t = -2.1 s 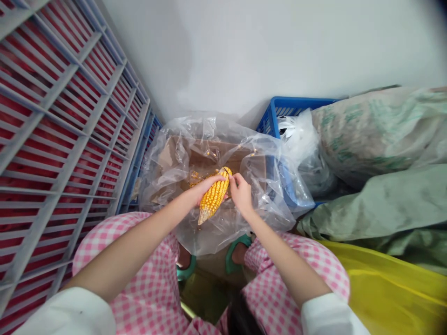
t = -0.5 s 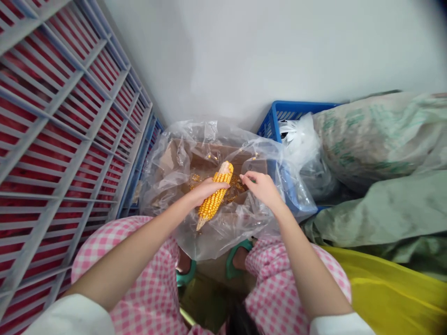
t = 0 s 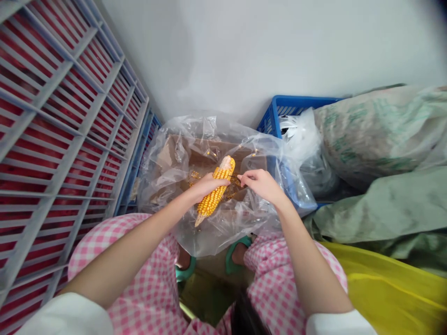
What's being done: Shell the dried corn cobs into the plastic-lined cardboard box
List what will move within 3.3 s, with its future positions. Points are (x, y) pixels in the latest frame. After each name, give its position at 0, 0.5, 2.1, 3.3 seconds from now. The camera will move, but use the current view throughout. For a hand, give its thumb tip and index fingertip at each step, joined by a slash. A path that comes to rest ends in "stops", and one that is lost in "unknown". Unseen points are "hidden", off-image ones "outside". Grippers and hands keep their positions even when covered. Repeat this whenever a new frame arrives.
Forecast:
thin metal pick: (236, 177) (229, 183) (235, 172) (232, 171)
left hand: (230, 184)/(230, 181) (226, 189)/(218, 180) unknown
right hand: (240, 177)/(243, 188) (231, 182)/(230, 193) (238, 173)/(239, 185) (233, 171)/(234, 183)

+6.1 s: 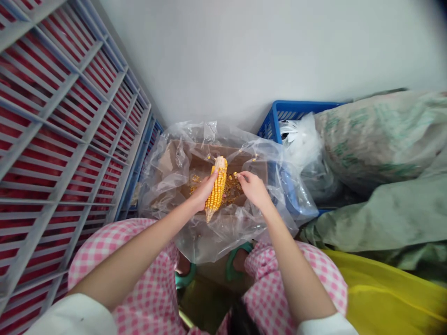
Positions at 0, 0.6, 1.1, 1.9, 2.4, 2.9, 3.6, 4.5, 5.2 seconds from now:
dried yellow corn cob: (217, 188) (218, 186) (218, 186) (219, 187) (220, 188) (222, 186) (221, 185) (212, 179) (223, 183)
right hand: (239, 176)/(235, 179) (235, 179)/(239, 192) (227, 182)/(223, 191) (237, 180)/(242, 194) (239, 182)/(245, 195) (242, 184)/(250, 196) (240, 182)/(246, 195) (237, 178)/(239, 190) (240, 184)/(241, 195)

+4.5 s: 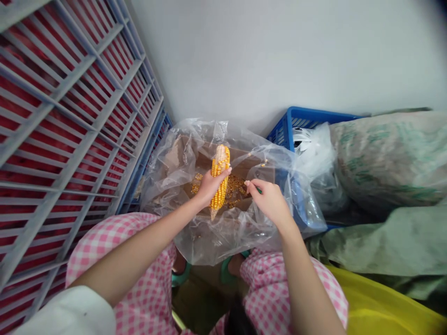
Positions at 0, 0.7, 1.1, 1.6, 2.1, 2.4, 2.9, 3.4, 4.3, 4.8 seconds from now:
dried yellow corn cob: (219, 181) (231, 186) (230, 185) (231, 185) (222, 196) (223, 187) (224, 191) (225, 190) (232, 191) (237, 197)
thin metal pick: (243, 183) (243, 187) (245, 186) (246, 188) hidden hidden hidden (242, 178) (261, 176) (273, 184)
left hand: (231, 170)/(228, 174) (233, 170)/(237, 180) (231, 167)/(236, 179) (234, 171)/(236, 182) (221, 172)/(231, 185) (220, 165)/(234, 180) (222, 169)/(237, 180) (221, 167)/(235, 183) (238, 176)/(240, 180) (244, 181)/(242, 186)
right hand: (247, 183)/(247, 195) (250, 189)/(250, 201) (252, 187)/(251, 200) (251, 188)/(251, 201) (236, 185)/(230, 194) (248, 184)/(248, 198) (242, 193)/(239, 193) (248, 181)/(242, 189) (267, 180)/(265, 186) (278, 187)/(277, 193)

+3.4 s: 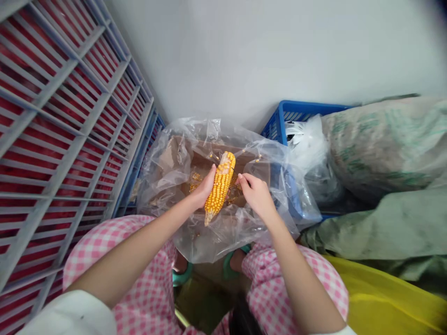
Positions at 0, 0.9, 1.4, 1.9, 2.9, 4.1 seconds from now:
dried yellow corn cob: (220, 187) (227, 188) (232, 193) (229, 194) (220, 190) (224, 190)
thin metal pick: (237, 175) (255, 172) (267, 178) (258, 177) (244, 172) (249, 173)
left hand: (215, 165)/(230, 180) (231, 172)/(235, 177) (238, 178)/(238, 183) (237, 179)/(237, 185) (223, 170)/(226, 179) (229, 172)/(231, 180)
right hand: (242, 177)/(237, 185) (260, 175)/(259, 181) (271, 181)/(271, 187) (262, 180)/(262, 186) (248, 173)/(245, 179) (255, 174)/(256, 183)

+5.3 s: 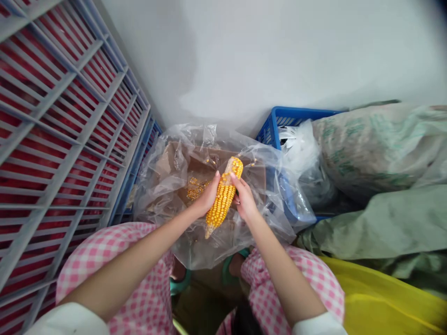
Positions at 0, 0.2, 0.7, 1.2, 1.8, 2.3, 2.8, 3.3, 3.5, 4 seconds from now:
dried yellow corn cob: (224, 196) (222, 195) (216, 205) (209, 190) (213, 197) (214, 198) (215, 199) (213, 199) (209, 199) (209, 200)
left hand: (220, 174)/(231, 183) (217, 170)/(222, 178) (224, 177)/(223, 184) (196, 158)/(207, 166) (200, 159)/(210, 170) (201, 161)/(211, 171) (202, 163)/(210, 172) (204, 160)/(211, 172) (200, 161)/(208, 171) (195, 163)/(205, 174)
right hand: (233, 175)/(229, 180) (224, 180)/(225, 178) (229, 183)/(220, 185) (204, 206)/(216, 190) (206, 215)/(211, 205) (208, 217)/(212, 207) (209, 217)/(212, 207) (207, 216)/(211, 207) (203, 216)/(207, 208) (202, 215)/(207, 209)

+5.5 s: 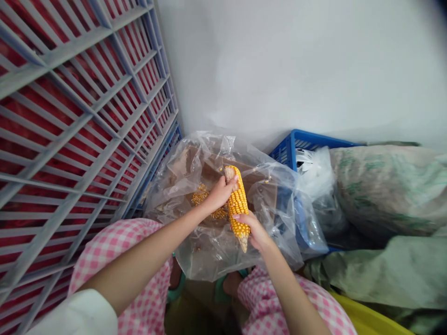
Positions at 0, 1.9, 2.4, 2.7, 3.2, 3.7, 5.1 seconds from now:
dried yellow corn cob: (237, 205) (223, 210) (228, 197) (243, 197) (255, 208) (252, 206) (240, 208)
thin metal pick: hidden hidden (246, 200) (272, 183) (281, 182) (280, 180) hidden
left hand: (238, 177)/(234, 185) (219, 168)/(225, 180) (239, 197)/(233, 186) (251, 206)/(245, 189) (256, 223)/(256, 201) (256, 221)/(256, 200) (244, 224)/(248, 204)
right hand: (234, 217)/(232, 211) (214, 231)/(222, 222) (249, 201)/(245, 207) (279, 188)/(269, 184) (277, 187)/(272, 196) (284, 185)/(272, 197) (269, 196)/(265, 206)

